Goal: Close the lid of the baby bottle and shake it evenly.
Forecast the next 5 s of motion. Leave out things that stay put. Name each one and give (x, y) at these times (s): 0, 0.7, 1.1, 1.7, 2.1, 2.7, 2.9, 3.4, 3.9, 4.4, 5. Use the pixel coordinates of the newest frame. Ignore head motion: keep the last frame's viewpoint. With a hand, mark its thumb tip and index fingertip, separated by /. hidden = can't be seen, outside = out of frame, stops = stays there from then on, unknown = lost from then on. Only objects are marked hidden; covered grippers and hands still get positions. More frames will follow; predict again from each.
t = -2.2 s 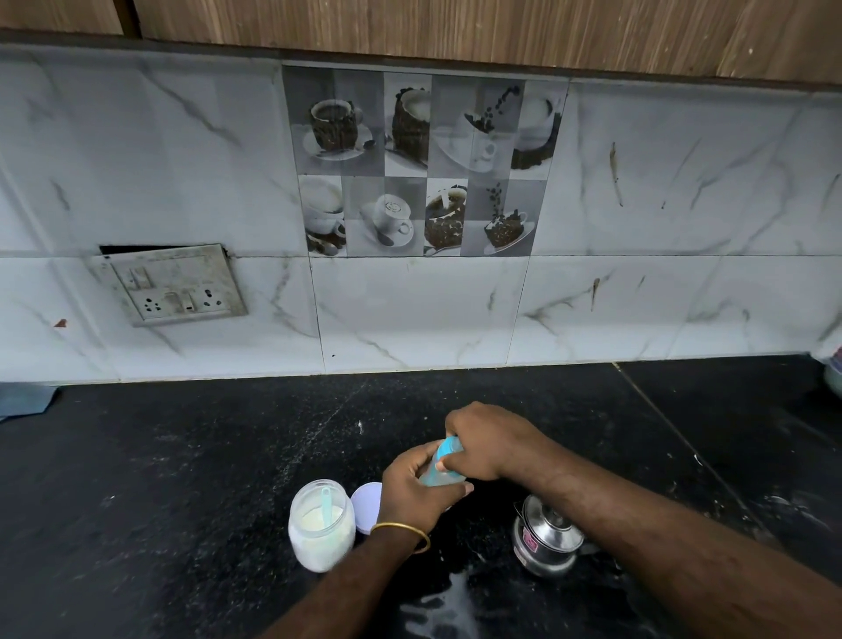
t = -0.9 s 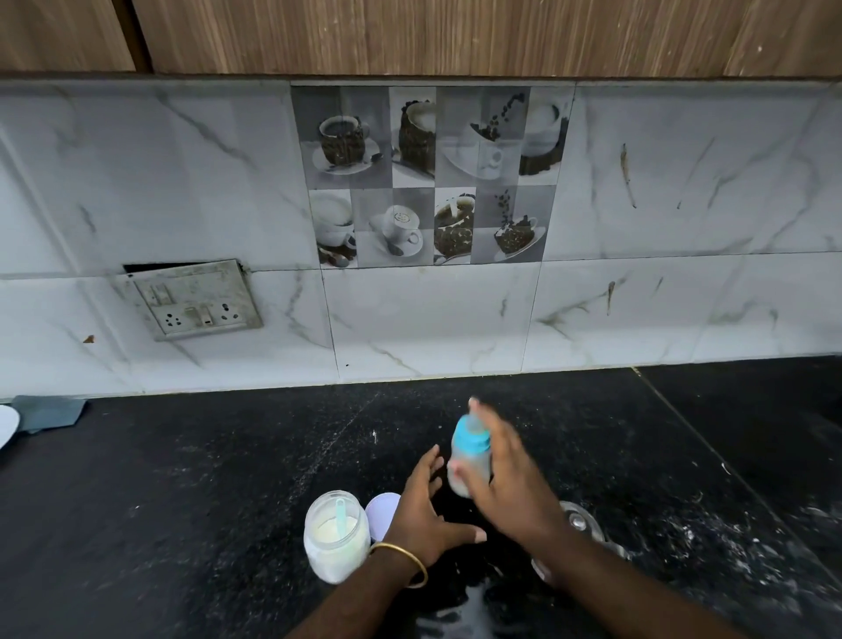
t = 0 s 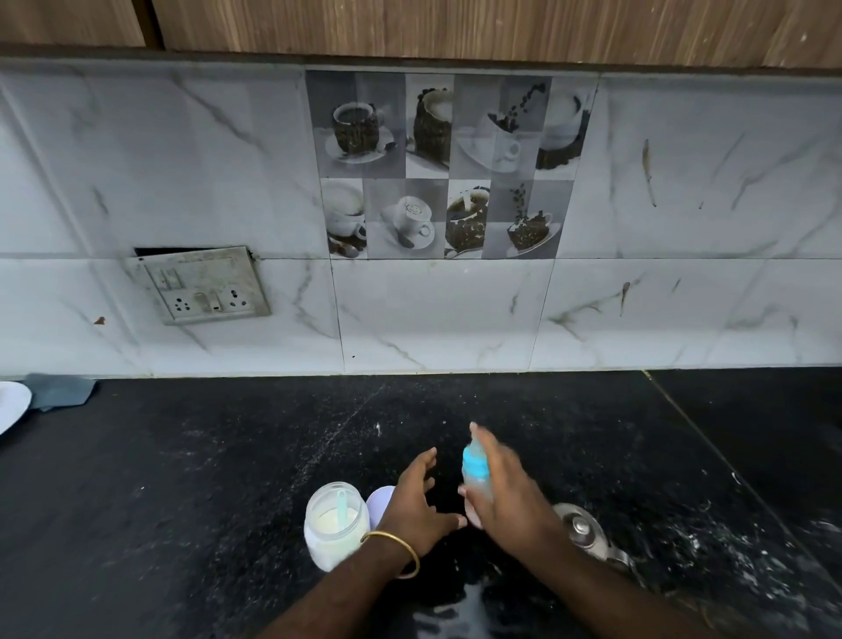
baby bottle with blue cap: (476, 480) (480, 445) (492, 381) (474, 437) (490, 393) (477, 437) (468, 486) (481, 411) (476, 501) (488, 413) (481, 413)
left hand: (466, 523)/(437, 452) (429, 449)/(434, 432) (428, 422)/(432, 428) (426, 424)/(431, 433) (423, 427)/(428, 438) (429, 429)/(434, 437) (431, 430)/(436, 443) (425, 431)/(429, 441) (430, 432)/(434, 440) (432, 431)/(434, 438) (428, 423)/(432, 431)
right hand: (457, 487)/(470, 418) (471, 446)/(497, 383) (478, 389)/(520, 332) (465, 439)/(491, 376) (480, 405)/(519, 349) (469, 441)/(495, 381) (456, 482)/(468, 413) (473, 423)/(502, 369) (464, 499)/(469, 433) (476, 428)/(512, 377) (474, 419)/(504, 363)

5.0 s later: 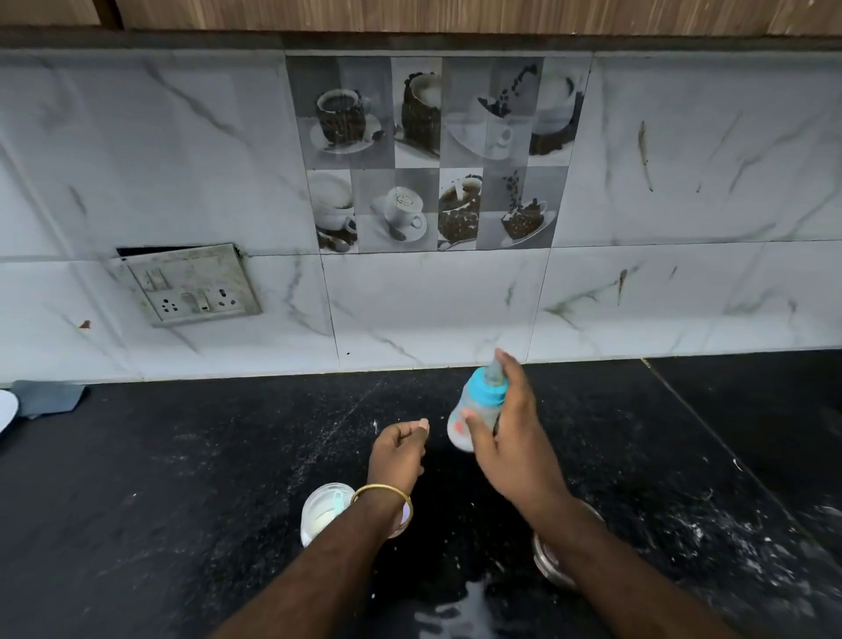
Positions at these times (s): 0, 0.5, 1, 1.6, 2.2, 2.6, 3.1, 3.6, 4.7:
baby bottle with blue cap: (478, 410) (472, 492) (467, 414) (471, 481) (468, 457) (472, 499) (481, 407) (470, 460) (464, 493)
left hand: (425, 422)/(428, 430) (431, 428)/(435, 435) (428, 427)/(431, 431) (428, 424)/(433, 430) (426, 433)/(428, 439) (426, 434)/(429, 441) (421, 431)/(423, 438) (421, 433)/(422, 441) (419, 443)/(417, 449)
right hand: (471, 416)/(500, 358) (460, 484)/(464, 417) (461, 417)/(487, 356) (459, 479)/(464, 414) (463, 453)/(485, 391) (462, 493)/(466, 427) (479, 408)/(510, 350) (465, 453)/(481, 390) (454, 485)/(454, 420)

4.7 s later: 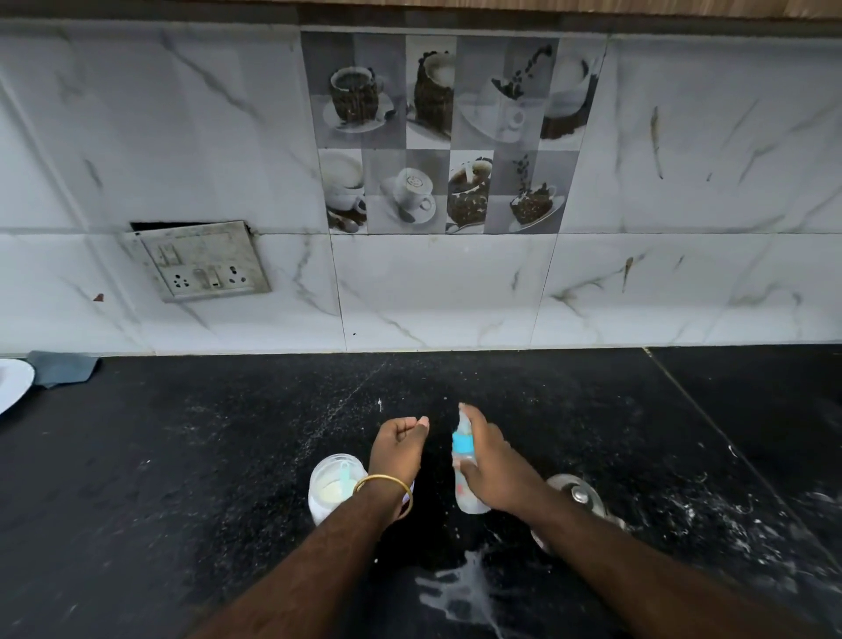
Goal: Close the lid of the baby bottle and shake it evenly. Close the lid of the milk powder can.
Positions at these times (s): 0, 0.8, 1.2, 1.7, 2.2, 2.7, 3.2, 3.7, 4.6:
baby bottle with blue cap: (466, 465) (469, 414) (472, 370) (464, 451) (489, 369) (478, 383) (475, 462) (475, 470) (461, 464)
round lavender jar lid: (407, 494) (407, 494) (407, 494) (407, 494) (407, 494) (407, 494) (407, 494) (407, 494) (384, 485)
left hand: (424, 418)/(421, 424) (417, 413)/(420, 416) (418, 411)/(422, 413) (418, 417)/(421, 418) (420, 414)/(422, 414) (420, 413)/(424, 414) (421, 411)/(424, 410) (425, 420)/(429, 421) (343, 400)/(346, 387)
right hand: (456, 458)/(458, 396) (467, 412)/(481, 354) (472, 373)/(507, 322) (460, 440)/(467, 382) (490, 367)/(529, 318) (475, 387)/(505, 334) (470, 461)/(478, 407) (469, 473)/(483, 416) (394, 473)/(380, 429)

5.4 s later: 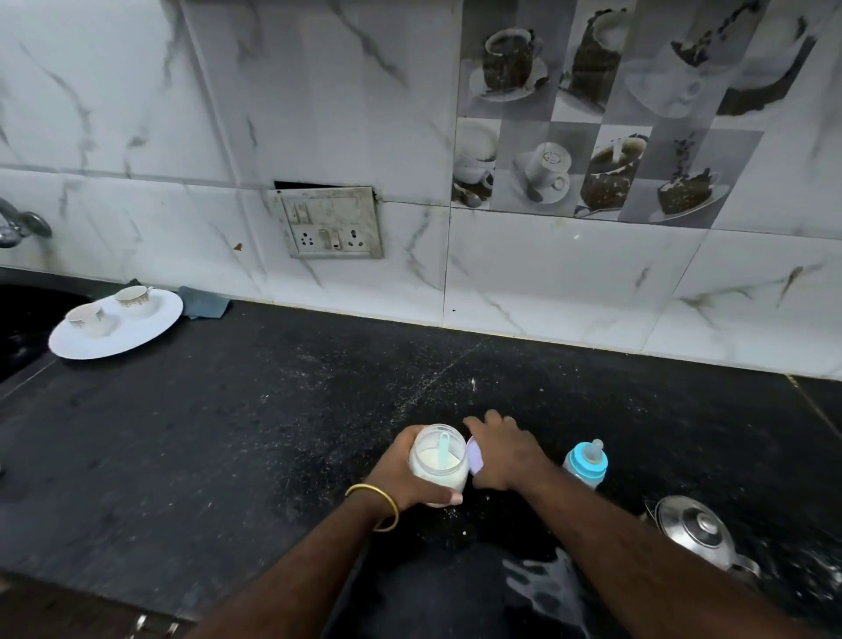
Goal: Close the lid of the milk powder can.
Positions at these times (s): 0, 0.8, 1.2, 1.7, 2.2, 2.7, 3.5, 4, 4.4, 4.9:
clear milk powder jar: (438, 465) (437, 474) (437, 479) (433, 478) (431, 479) (431, 478) (449, 478) (460, 476) (468, 486) (471, 489)
round lavender jar lid: (474, 456) (441, 443) (438, 452) (434, 449) (432, 451) (429, 454) (449, 451) (462, 449) (476, 443) (478, 445)
small steel lidded kettle: (691, 532) (691, 532) (691, 532) (691, 532) (691, 532) (691, 532) (691, 532) (691, 532) (701, 556) (690, 538)
left hand: (454, 505)/(435, 438) (456, 496)/(435, 435) (455, 503)/(436, 442) (456, 503)/(435, 442) (453, 503)/(436, 440) (451, 505)/(437, 442) (472, 498)/(459, 443) (487, 408)/(470, 394) (510, 473)/(487, 423) (506, 471)/(488, 427)
right hand: (474, 475)/(470, 419) (436, 475)/(444, 403) (462, 471)/(412, 435) (453, 485)/(423, 420) (437, 491)/(419, 421) (433, 480)/(424, 430) (444, 473)/(443, 425) (514, 394)/(519, 359) (685, 585)/(661, 481) (634, 512)/(671, 485)

